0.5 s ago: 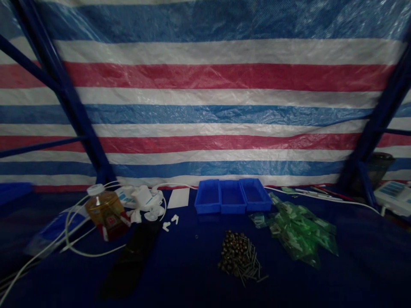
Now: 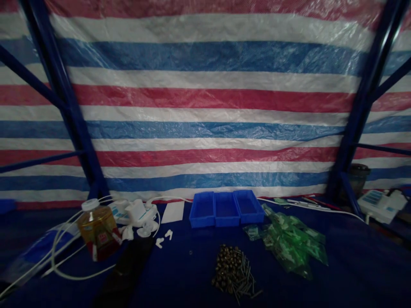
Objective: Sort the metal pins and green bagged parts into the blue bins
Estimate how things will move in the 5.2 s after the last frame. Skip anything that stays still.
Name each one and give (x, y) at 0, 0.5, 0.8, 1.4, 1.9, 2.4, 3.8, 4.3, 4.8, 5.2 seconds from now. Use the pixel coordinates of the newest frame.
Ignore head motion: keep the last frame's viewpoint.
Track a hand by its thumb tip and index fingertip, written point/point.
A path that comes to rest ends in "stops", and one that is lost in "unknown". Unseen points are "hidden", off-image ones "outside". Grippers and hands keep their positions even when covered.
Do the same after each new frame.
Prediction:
small clear bag of parts: (252, 232) (252, 232) (249, 232) (242, 195) (242, 195) (242, 195) (242, 195) (242, 195) (242, 195) hidden
small green bag of parts: hidden hidden hidden hidden (269, 232) (265, 200) (246, 207) (246, 207) (246, 207) hidden
small clear bag of parts: hidden hidden hidden hidden hidden (276, 260) (272, 258) (264, 236) (255, 200) (243, 195)

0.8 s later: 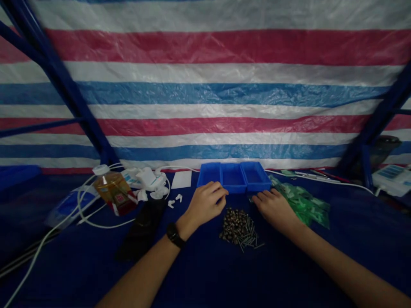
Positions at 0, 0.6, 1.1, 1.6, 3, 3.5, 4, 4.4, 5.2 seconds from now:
small clear bag of parts: (253, 200) (248, 167) (248, 167) (248, 167) (248, 167) (248, 167) (248, 167) hidden hidden
small green bag of parts: hidden hidden (273, 200) (274, 172) (252, 178) (252, 178) (252, 178) hidden hidden
small clear bag of parts: hidden hidden hidden (281, 224) (275, 222) (271, 203) (262, 171) (249, 167) hidden
left hand: (224, 193)/(228, 195) (219, 192)/(224, 193) (224, 196)/(229, 198) (230, 197)/(237, 193) unknown
right hand: (259, 202)/(256, 204) (262, 171)/(259, 168) (272, 211)/(265, 199) (267, 167)/(269, 167) (277, 229)/(268, 213) (271, 194)/(266, 189) (264, 168)/(267, 165) (263, 176)/(261, 177) (246, 185)/(252, 187)

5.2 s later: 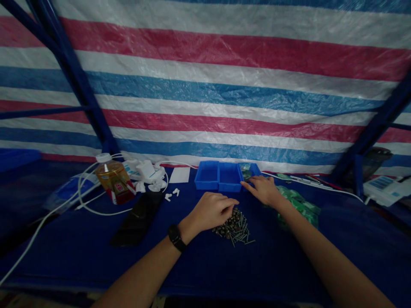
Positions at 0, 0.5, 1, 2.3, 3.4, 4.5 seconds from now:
small green bag of parts: (267, 201) (267, 201) (267, 200) (248, 174) hidden hidden
small green bag of parts: hidden hidden hidden hidden (286, 172) (247, 169)
right hand: (242, 184)/(247, 187) (252, 171)/(250, 174) (271, 210)/(267, 198) (248, 177)/(242, 174) (287, 168)/(285, 174) (248, 163)/(250, 163)

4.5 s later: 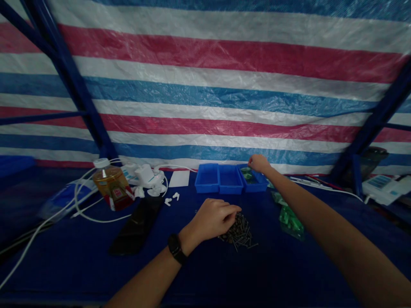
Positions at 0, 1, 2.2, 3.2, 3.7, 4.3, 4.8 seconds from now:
small green bag of parts: hidden hidden (279, 198) (262, 168) hidden hidden hidden
small clear bag of parts: hidden hidden hidden (275, 198) (261, 186) (249, 175) hidden

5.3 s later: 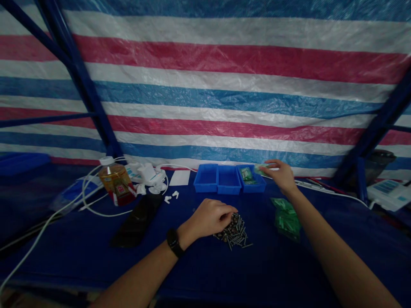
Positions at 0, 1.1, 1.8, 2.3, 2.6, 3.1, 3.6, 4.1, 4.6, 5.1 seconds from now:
small green bag of parts: (261, 169) (248, 178) hidden hidden hidden hidden hidden hidden hidden hidden
green bag of parts: hidden (286, 172) (247, 178) (249, 177) (249, 177) hidden hidden hidden hidden hidden
green bag of parts: hidden hidden hidden (286, 201) (288, 176) (248, 177) (249, 174) (249, 174) (249, 174) hidden
green bag of parts: hidden hidden hidden hidden hidden hidden hidden (284, 220) (279, 182) (249, 175)
left hand: (232, 213)/(239, 214) (230, 211)/(237, 211) (230, 213)/(237, 213) (231, 213)/(239, 213) (230, 212)/(238, 211) (231, 212)/(239, 211) (220, 193)/(227, 191) (216, 192)/(224, 190) (218, 192)/(226, 190) (213, 187)/(219, 185)
right hand: (263, 167)/(266, 164) (276, 173)/(281, 166) (251, 175)/(242, 173) (284, 205)/(278, 195) (280, 174)/(283, 167) (249, 176)/(254, 183) (251, 174)/(246, 174) (286, 229)/(278, 213) (273, 178)/(273, 171) (252, 166)/(251, 167)

